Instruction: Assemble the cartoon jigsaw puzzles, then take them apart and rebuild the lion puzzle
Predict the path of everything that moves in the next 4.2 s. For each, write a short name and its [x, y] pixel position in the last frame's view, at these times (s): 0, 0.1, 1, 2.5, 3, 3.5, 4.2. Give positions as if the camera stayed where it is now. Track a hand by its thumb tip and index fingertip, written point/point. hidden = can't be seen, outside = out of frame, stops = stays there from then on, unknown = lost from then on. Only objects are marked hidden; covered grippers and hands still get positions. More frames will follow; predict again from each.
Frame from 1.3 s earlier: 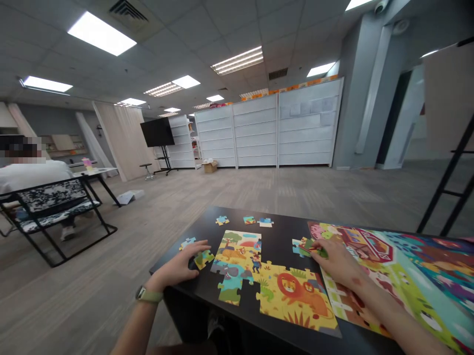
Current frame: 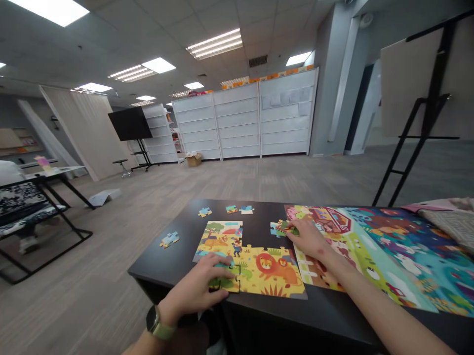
yellow-green jigsaw piece: [231, 282] [231, 282] [242, 278] [242, 278] [242, 278] hidden hidden
corner jigsaw piece with orange plant: [232, 209] [232, 209] [232, 209] [192, 279] [192, 281] [185, 277] [185, 277]
tree trunk jigsaw piece: [283, 226] [282, 226] [282, 226] [282, 226] [283, 226] [282, 226] [304, 220]
left hand: [227, 294]/[237, 280] [230, 294]/[239, 280] [230, 245]/[234, 242] [190, 283]/[202, 271] [200, 281]/[203, 276] [243, 275]/[243, 259] [249, 271]/[237, 242]
right hand: [288, 231]/[288, 229] [288, 231]/[287, 228] [289, 231]/[288, 229] [288, 231]/[287, 229] [289, 231]/[287, 229] [288, 230]/[287, 227] [306, 223]/[304, 218]

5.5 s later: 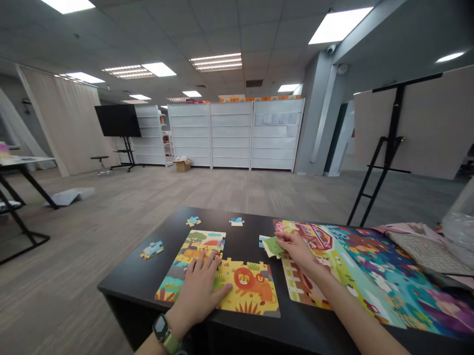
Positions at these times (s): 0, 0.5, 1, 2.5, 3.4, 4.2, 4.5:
green treetop jigsaw piece: [273, 247] [272, 238] [272, 238] [285, 253] stops
tree trunk jigsaw piece: hidden hidden hidden [291, 239] [276, 234] [274, 241] [258, 255]
right hand: [276, 240]/[274, 236] [278, 238]/[279, 233] [276, 241]/[277, 228] [291, 241]/[290, 237] [280, 236]/[279, 227] [275, 240]/[276, 226] [261, 253]/[262, 247]

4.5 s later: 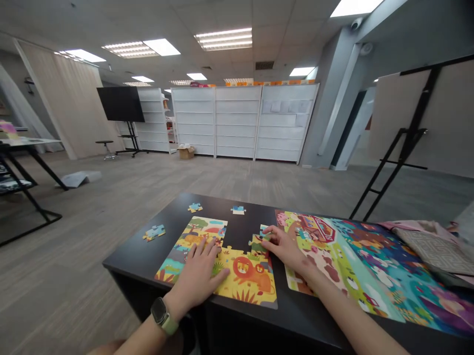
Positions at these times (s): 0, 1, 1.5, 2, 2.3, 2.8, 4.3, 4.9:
blue and green jigsaw piece: [265, 231] [265, 231] [265, 231] [265, 231] [265, 231] [264, 216] [257, 224] [258, 227]
green treetop jigsaw piece: [287, 246] [286, 244] [283, 242] [271, 227] [261, 232] stops
left hand: [228, 269]/[222, 253] [222, 269]/[220, 254] [222, 269]/[221, 254] [221, 269]/[221, 253] [221, 269]/[221, 253] [222, 269]/[221, 253] [215, 259]/[216, 245] [182, 241]/[183, 236]
right hand: [262, 241]/[264, 236] [292, 242]/[292, 243] [282, 251]/[278, 235] [271, 225]/[270, 221] [263, 227]/[265, 226] [272, 230]/[265, 224] [263, 224]/[265, 222] [260, 237]/[256, 224]

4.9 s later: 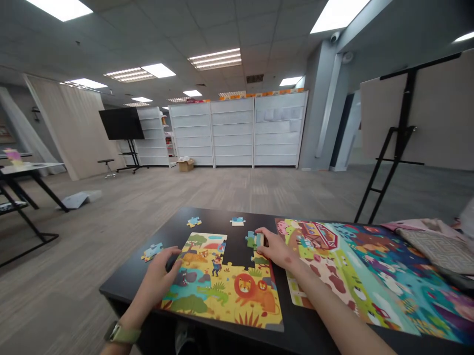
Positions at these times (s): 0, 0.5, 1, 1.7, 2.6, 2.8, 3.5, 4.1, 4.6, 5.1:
blue and yellow jigsaw piece: [153, 251] [153, 251] [153, 251] [153, 251] [153, 251] [153, 251] [154, 252] [155, 252] [223, 247] [245, 253]
blue and green jigsaw piece: [255, 240] [251, 240] [235, 247] [237, 256] [240, 255] [240, 257] [266, 246] hidden hidden hidden
left hand: [180, 260]/[182, 254] [206, 265]/[210, 259] [233, 246]/[234, 241] [239, 244]/[243, 236] [241, 251]/[244, 243] [241, 251]/[245, 243] [171, 240]/[171, 230] [153, 257]/[158, 245] [218, 243]/[216, 243] [240, 255]/[240, 249]
right hand: [260, 249]/[255, 236] [258, 242]/[252, 235] [241, 247]/[244, 244] [244, 246]/[239, 233] [250, 244]/[246, 240] [248, 245]/[244, 242] [271, 233]/[265, 236] [281, 236]/[276, 234] [244, 245]/[241, 239] [246, 253]/[246, 249]

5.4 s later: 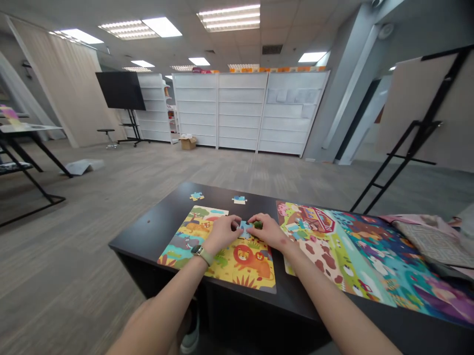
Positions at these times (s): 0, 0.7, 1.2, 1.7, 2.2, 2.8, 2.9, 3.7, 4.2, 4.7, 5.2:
blue elephant jigsaw piece: [197, 196] [197, 196] [201, 195] [235, 223] [236, 224] [235, 229] stops
blue jigsaw piece with white edge: [239, 199] [239, 199] [239, 199] [239, 199] [239, 199] [239, 199] [239, 199] [244, 203] [236, 198] [233, 209] [236, 215]
left hand: [242, 231]/[243, 222] [225, 217]/[226, 211] [203, 191]/[202, 188] [232, 224]/[235, 214] [230, 227]/[236, 215] [229, 230]/[234, 230] [229, 223]/[234, 225] [247, 197]/[244, 193] [235, 195]/[231, 194] [232, 208]/[231, 202] [231, 211]/[236, 206]
right hand: [249, 229]/[248, 225] [250, 229]/[249, 228] [254, 221]/[250, 222] [247, 224]/[242, 217] [247, 227]/[241, 219] [280, 219]/[268, 210] [282, 220]/[270, 211] [273, 223]/[266, 216] [291, 229]/[286, 222] unknown

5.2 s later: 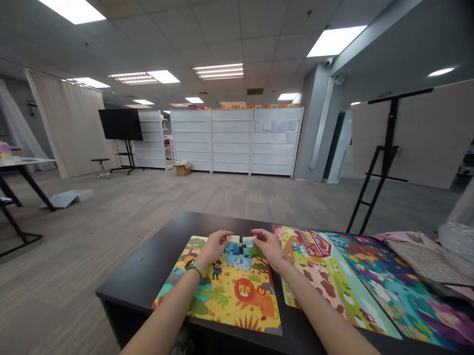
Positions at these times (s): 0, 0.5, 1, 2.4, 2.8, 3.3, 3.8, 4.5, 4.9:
lion jigsaw puzzle: [224, 279] [224, 279] [224, 279] [224, 279] [224, 279] [224, 279] [206, 257] [192, 245] [192, 248]
farm jigsaw puzzle: [318, 271] [318, 271] [318, 271] [318, 271] [318, 271] [318, 271] [307, 266] [289, 268] [279, 265]
left hand: [228, 240]/[233, 234] [230, 245]/[234, 235] [226, 237]/[234, 237] [278, 326]/[279, 306] [279, 329]/[274, 315] [282, 325]/[269, 300] [247, 284]/[241, 268] [228, 268]/[226, 258] [232, 275]/[225, 264]
right hand: [252, 239]/[251, 233] [251, 238]/[250, 236] [252, 242]/[248, 237] [285, 282]/[273, 275] outside/[367, 335] outside/[353, 320] [303, 318]/[300, 298] [298, 293]/[304, 272] [311, 290]/[293, 265]

